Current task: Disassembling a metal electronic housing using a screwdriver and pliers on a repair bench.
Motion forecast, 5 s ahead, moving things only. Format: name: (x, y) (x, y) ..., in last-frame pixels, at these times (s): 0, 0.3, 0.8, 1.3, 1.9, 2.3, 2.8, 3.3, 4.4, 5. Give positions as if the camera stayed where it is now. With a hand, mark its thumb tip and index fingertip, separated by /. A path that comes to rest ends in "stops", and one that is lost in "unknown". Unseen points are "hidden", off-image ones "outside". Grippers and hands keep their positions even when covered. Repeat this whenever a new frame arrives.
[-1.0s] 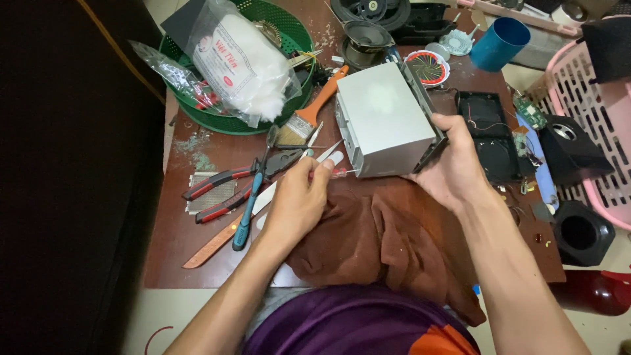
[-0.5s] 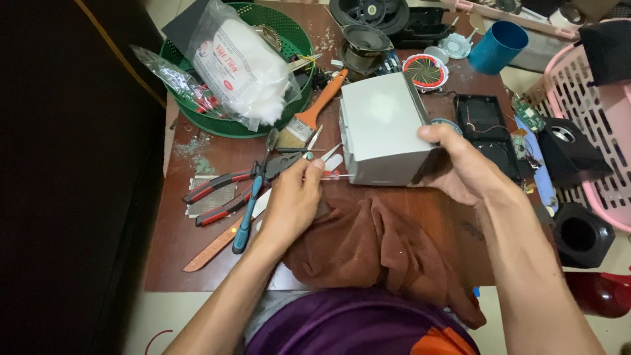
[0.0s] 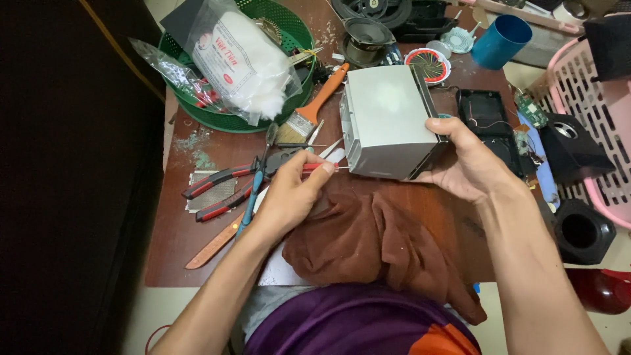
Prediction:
front panel with speaker driver: (429, 116) (428, 117) (426, 117) (430, 119) (438, 117) stops
left hand: (329, 170)/(329, 171) (325, 166)/(329, 165) (325, 166)/(329, 162) (336, 169)/(330, 169) (332, 179)/(325, 161) (329, 167)/(330, 181) (330, 167)/(337, 159) (328, 167)/(336, 156) (327, 168)/(334, 161) (323, 167)/(333, 161)
right hand: (432, 120)/(405, 128) (430, 122)/(404, 128) (428, 124)/(399, 127) (434, 120)/(403, 125) (447, 117)/(409, 122) stops

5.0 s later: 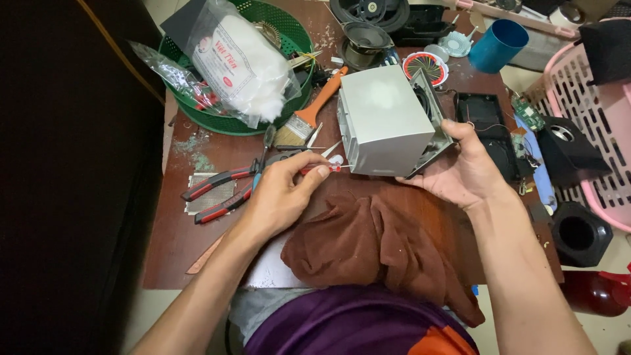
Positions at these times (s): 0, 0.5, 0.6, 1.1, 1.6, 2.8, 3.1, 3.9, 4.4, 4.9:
silver speaker housing box: (385, 120) (387, 120) (387, 120) (381, 121) (384, 120) (349, 115) (352, 111) (333, 128) (331, 122) (329, 123)
front panel with speaker driver: (435, 122) (437, 122) (437, 123) (432, 121) (432, 116) (435, 109) (437, 113) (401, 117) (394, 127) (394, 127)
left hand: (322, 169)/(332, 164) (325, 173)/(333, 168) (326, 174)/(336, 168) (325, 163)/(327, 180) (343, 175)/(340, 180) (364, 97)/(341, 117) (367, 95)/(344, 113) (305, 106)/(325, 126) (311, 102)/(326, 118) (285, 108)/(331, 110)
right hand: (447, 118)/(407, 120) (448, 119)/(408, 120) (448, 118)/(407, 119) (442, 120)/(403, 121) (434, 121)/(402, 127) (428, 132)/(417, 121) (447, 128)/(420, 119) (414, 128)/(411, 123) (417, 141)/(411, 129) (358, 199)/(372, 168)

